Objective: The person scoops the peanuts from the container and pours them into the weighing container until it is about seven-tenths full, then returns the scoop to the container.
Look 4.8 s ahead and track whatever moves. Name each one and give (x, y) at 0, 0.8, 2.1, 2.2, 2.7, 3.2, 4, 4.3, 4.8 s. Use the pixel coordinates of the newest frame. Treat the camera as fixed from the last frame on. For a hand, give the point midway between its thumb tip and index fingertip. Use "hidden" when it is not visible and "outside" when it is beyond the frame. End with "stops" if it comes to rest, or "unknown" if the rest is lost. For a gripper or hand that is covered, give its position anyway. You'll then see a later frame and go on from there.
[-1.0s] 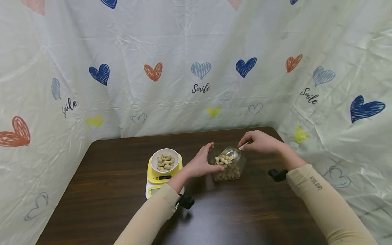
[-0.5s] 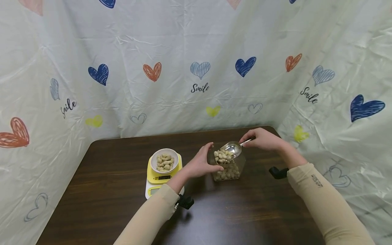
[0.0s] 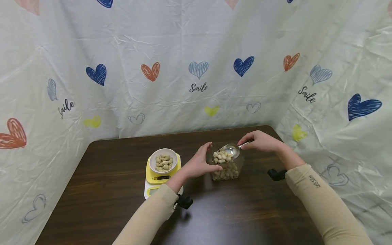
metal scoop: (232, 151) (232, 150) (238, 145) (239, 145) (237, 145) (229, 141) (202, 143) (193, 145) (181, 148)
scoopful of peanuts: (222, 157) (223, 156) (229, 149) (230, 149) (228, 147) (219, 143) (192, 145) (185, 148) (174, 152)
left hand: (222, 155) (222, 155) (222, 154) (223, 154) (219, 153) (194, 148) (160, 156) (161, 160) (162, 162)
right hand: (245, 147) (246, 146) (253, 142) (253, 142) (253, 142) (246, 139) (219, 141) (209, 142) (197, 144)

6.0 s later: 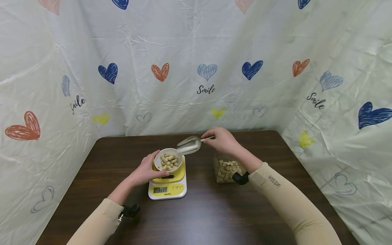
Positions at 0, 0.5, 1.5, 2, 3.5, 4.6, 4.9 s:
metal scoop: (191, 145) (201, 143) (235, 140) (239, 147) (235, 158) (234, 154) (235, 152)
left hand: (168, 162) (168, 162) (177, 153) (209, 157) (228, 156) stops
right hand: (207, 140) (218, 138) (254, 137) (256, 142) (246, 151) (250, 148) (251, 147)

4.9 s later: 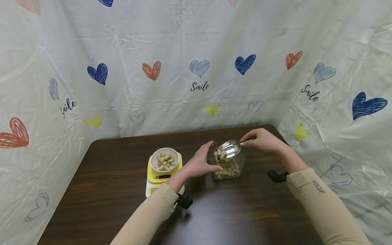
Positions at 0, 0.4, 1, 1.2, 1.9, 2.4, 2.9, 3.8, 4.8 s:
metal scoop: (231, 149) (232, 146) (230, 150) (232, 149) (236, 145) (228, 141) (211, 142) (187, 146) (194, 139)
small scoopful of peanuts: (220, 155) (220, 151) (221, 156) (221, 155) (223, 148) (215, 144) (198, 145) (176, 152) hidden
right hand: (247, 143) (249, 141) (247, 146) (249, 145) (253, 142) (247, 138) (229, 138) (204, 141) (213, 133)

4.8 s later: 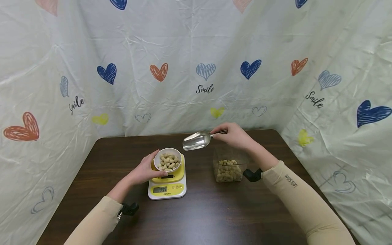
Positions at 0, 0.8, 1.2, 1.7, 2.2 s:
metal scoop: (199, 140) (239, 142) (235, 149) (230, 157) (229, 156)
right hand: (217, 135) (259, 135) (252, 141) (243, 149) (242, 147)

